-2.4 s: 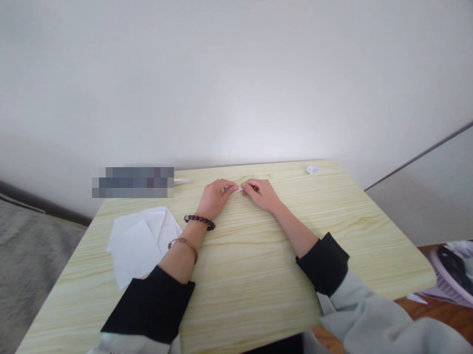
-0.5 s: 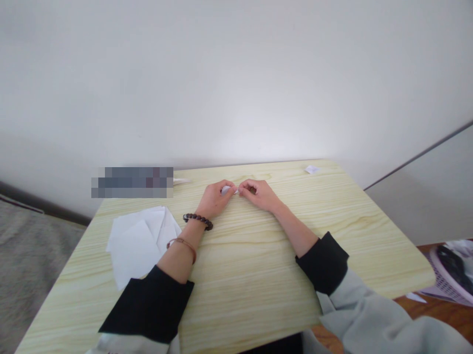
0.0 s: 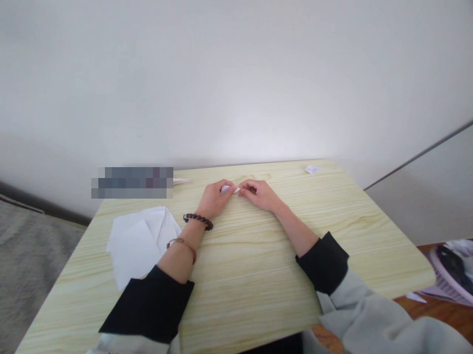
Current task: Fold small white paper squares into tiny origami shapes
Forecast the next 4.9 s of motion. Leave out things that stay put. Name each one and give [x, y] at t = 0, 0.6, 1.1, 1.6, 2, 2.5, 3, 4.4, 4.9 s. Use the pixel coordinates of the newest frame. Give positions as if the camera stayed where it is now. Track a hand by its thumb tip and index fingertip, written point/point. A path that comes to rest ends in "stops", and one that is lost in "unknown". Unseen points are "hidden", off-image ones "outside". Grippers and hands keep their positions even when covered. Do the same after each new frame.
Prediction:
small white folded origami paper: [234, 190] [235, 180] [234, 181] [234, 178] [232, 183] [228, 182] [235, 183] stops
left hand: [236, 187]/[235, 190] [231, 182]/[231, 181] [231, 184]/[230, 177] [231, 180]/[226, 173] [234, 184]/[233, 177] [226, 181]/[225, 173] [231, 182]/[232, 178] [231, 183]/[232, 183] [232, 183]/[233, 184]
right hand: [240, 191]/[238, 193] [245, 182]/[244, 185] [243, 183]/[243, 184] [244, 181]/[244, 182] [240, 188]/[239, 188] [241, 185]/[239, 184] [243, 183]/[242, 182] [243, 187]/[241, 186] [241, 189]/[240, 189]

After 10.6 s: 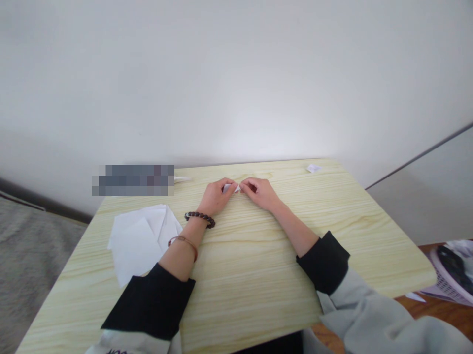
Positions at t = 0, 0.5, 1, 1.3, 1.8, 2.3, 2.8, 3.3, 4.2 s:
right hand: [241, 186]/[241, 192] [243, 189]/[239, 192] [242, 189]/[240, 193] [241, 188]/[240, 192] [241, 185]/[241, 189] [242, 186]/[241, 190] [243, 187]/[241, 191] [243, 186]/[238, 191] [247, 178]/[247, 185]

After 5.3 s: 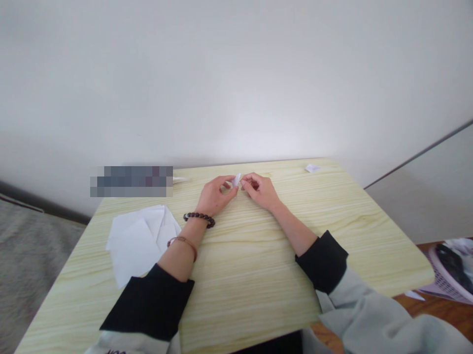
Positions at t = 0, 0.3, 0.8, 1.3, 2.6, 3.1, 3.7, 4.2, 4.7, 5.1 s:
right hand: [241, 183]/[241, 184] [240, 184]/[241, 186] [243, 186]/[242, 189] [242, 188]/[242, 191] [240, 188]/[239, 193] [240, 185]/[238, 187] [240, 185]/[238, 187] [235, 194]/[236, 191] [239, 189]/[239, 191] [240, 187]/[238, 183]

